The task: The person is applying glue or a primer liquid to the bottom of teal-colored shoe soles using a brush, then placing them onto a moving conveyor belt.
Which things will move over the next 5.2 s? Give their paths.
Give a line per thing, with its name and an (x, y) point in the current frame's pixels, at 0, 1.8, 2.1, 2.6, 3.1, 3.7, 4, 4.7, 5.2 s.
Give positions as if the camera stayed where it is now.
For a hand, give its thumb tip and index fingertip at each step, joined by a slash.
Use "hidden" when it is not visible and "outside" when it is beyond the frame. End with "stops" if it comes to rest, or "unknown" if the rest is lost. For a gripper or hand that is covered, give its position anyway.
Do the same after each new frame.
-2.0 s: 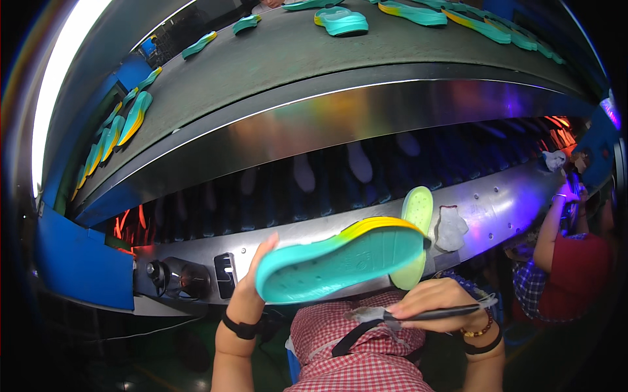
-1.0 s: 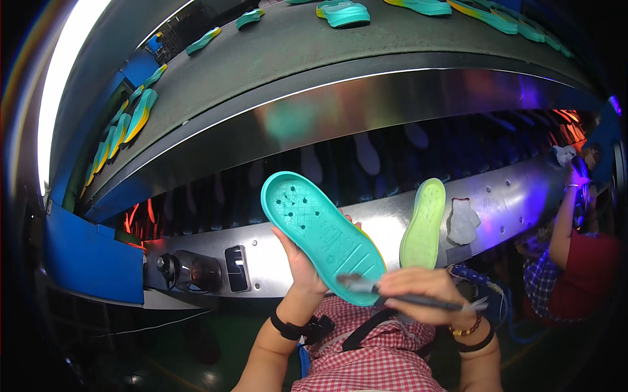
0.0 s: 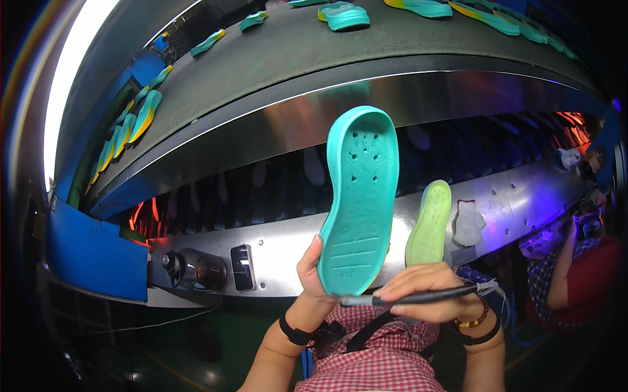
teal shoe sole with yellow edge: (359, 204) (393, 253) (393, 243) (392, 244) (375, 239) (366, 234) (348, 223) (344, 217) (368, 218)
black glue brush with feed tube: (410, 297) (419, 279) (414, 256) (414, 245) (433, 224) (414, 261) (435, 248) (410, 257) (460, 251)
left hand: (308, 233)/(354, 212) (359, 251)/(378, 241) (368, 250)/(383, 237) (367, 251)/(381, 239) (350, 244)/(367, 233) (337, 234)/(358, 230) (335, 225)/(343, 216) (347, 229)/(339, 217) (329, 241)/(343, 214)
right hand: (396, 306)/(390, 292) (411, 286)/(400, 274) (393, 262)/(389, 263) (395, 253)/(393, 255) (428, 217)/(422, 219) (426, 242)/(405, 251) (441, 260)/(431, 243) (389, 273)/(374, 259) (446, 252)/(444, 229)

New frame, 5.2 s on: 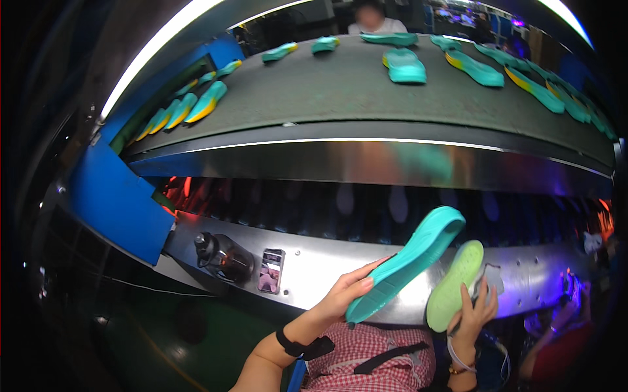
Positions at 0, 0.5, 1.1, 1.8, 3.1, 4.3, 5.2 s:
teal shoe sole with yellow edge: (407, 265) (258, 86) stops
teal shoe sole with yellow edge: (404, 66) (404, 66) (402, 94) (421, 290) (413, 297) (394, 273) (387, 258)
black glue brush with feed tube: (471, 312) (471, 312) (475, 308) (458, 304) (451, 283) (443, 323) (459, 326)
left hand: (370, 277)/(386, 255) (269, 77)/(299, 82) (414, 107)/(398, 101) (414, 310)/(427, 288) (382, 270)/(429, 275) (361, 254)/(415, 254) (342, 244)/(409, 233)
right hand: (459, 310)/(464, 289) (465, 306)/(473, 283) (476, 300)/(484, 281) (443, 307)/(435, 286) (445, 285)/(443, 276) (428, 332)/(425, 318) (443, 333)/(441, 321)

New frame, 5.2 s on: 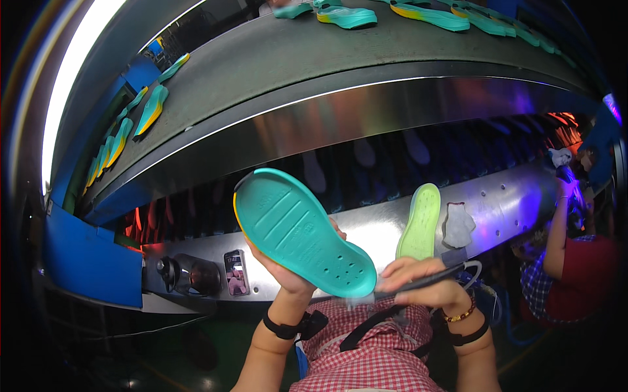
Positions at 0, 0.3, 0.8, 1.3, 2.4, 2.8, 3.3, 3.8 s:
teal shoe sole with yellow edge: (302, 233) (345, 206) (388, 247) (372, 261) (327, 249) (323, 244) (331, 209) (344, 196)
black glue brush with feed tube: (407, 287) (393, 286) (409, 295) (424, 295) (380, 316) (393, 315) (405, 270) (406, 274)
left hand: (244, 233)/(309, 202) (303, 243)/(347, 224) (349, 253)/(376, 254) (339, 257)/(361, 258) (277, 234)/(335, 216) (268, 234)/(326, 208) (289, 230)/(340, 202) (301, 228)/(349, 204)
right hand: (392, 298)/(382, 286) (386, 297)/(377, 282) (401, 314)/(387, 306) (414, 300)/(403, 293) (373, 311)/(367, 301) (379, 307)/(369, 293) (403, 281)/(395, 265) (395, 284)/(387, 268)

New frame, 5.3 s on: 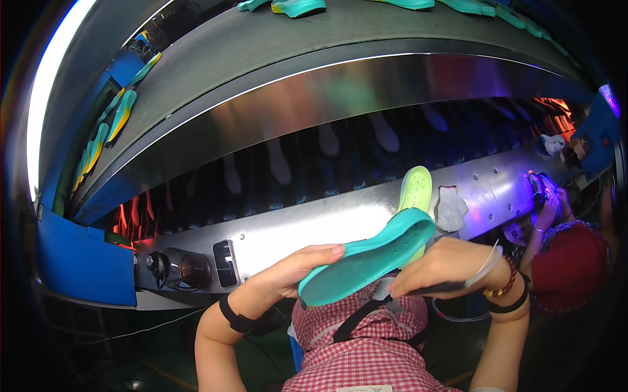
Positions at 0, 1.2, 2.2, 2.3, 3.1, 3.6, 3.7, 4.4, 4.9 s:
teal shoe sole with yellow edge: (368, 258) (370, 237) (348, 242) (349, 240) (347, 228) (324, 219) (323, 223) (143, 95) (143, 95)
black glue brush with feed tube: (420, 289) (384, 284) (403, 245) (402, 231) (412, 215) (418, 224) (425, 222) (447, 210) (428, 220)
left hand: (341, 249)/(358, 253) (324, 239)/(352, 240) (316, 242)/(342, 242) (319, 240)/(347, 240) (313, 232)/(340, 230) (293, 223)/(323, 221) (296, 225)/(323, 224) (120, 125)/(146, 98) (283, 33)/(261, 4)
right hand: (414, 293)/(393, 289) (386, 290)/(379, 285) (400, 248)/(398, 241) (396, 234)/(394, 224) (398, 214)/(396, 204) (428, 222)/(418, 215) (435, 221)/(427, 213) (458, 214)/(454, 207) (429, 216)/(423, 219)

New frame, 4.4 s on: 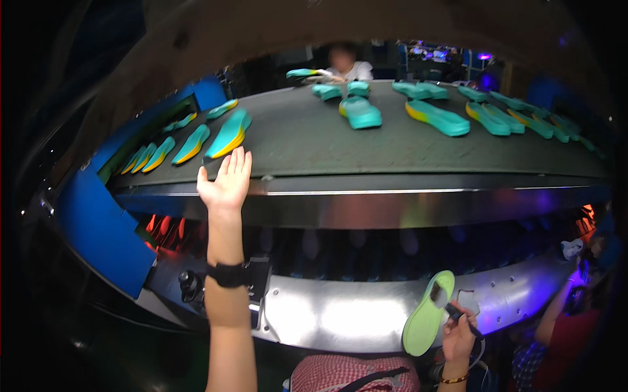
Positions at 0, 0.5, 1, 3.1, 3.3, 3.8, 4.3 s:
teal shoe sole with yellow edge: (360, 113) (360, 113) (363, 146) (381, 312) (367, 298) (357, 292) (359, 290)
black glue brush with feed tube: (455, 312) (439, 317) (445, 315) (418, 339) (415, 341) (426, 332) (422, 337)
left hand: (204, 162)/(232, 148) (360, 137)/(347, 102) (353, 165)/(343, 159) (349, 292)/(390, 291) (326, 289)/(376, 282) (308, 286)/(361, 271) (313, 280)/(366, 268)
right hand: (463, 316)/(462, 309) (440, 314)/(434, 315) (451, 311)/(441, 308) (406, 344)/(402, 332) (406, 348)/(403, 336) (411, 347)/(408, 336) (414, 345)/(410, 334)

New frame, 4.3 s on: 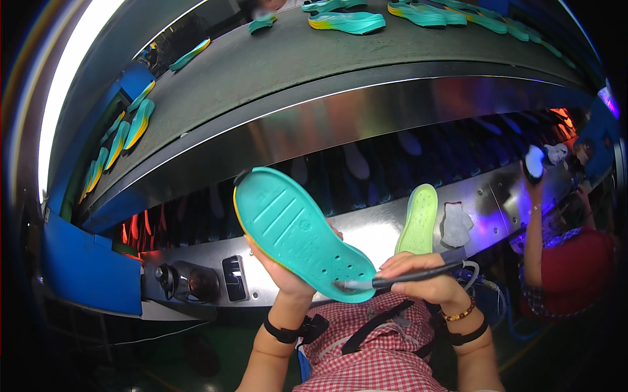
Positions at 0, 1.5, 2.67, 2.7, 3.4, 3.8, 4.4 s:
teal shoe sole with yellow edge: (302, 235) (350, 257) (328, 241) (326, 241) (342, 203) (349, 190) (397, 253)
black glue brush with feed tube: (400, 279) (426, 287) (392, 307) (397, 307) (400, 282) (406, 270) (421, 295)
left hand: (247, 237)/(305, 206) (300, 255)/(333, 254) (280, 236)/(341, 216) (277, 235)/(338, 215) (300, 237)/(347, 212) (300, 232)/(343, 207) (365, 247)/(383, 251)
right hand: (393, 292)/(383, 279) (417, 295)/(407, 287) (380, 299)/(370, 286) (384, 303)/(374, 291) (392, 285)/(384, 272) (398, 279)/(388, 267) (410, 301)/(396, 298)

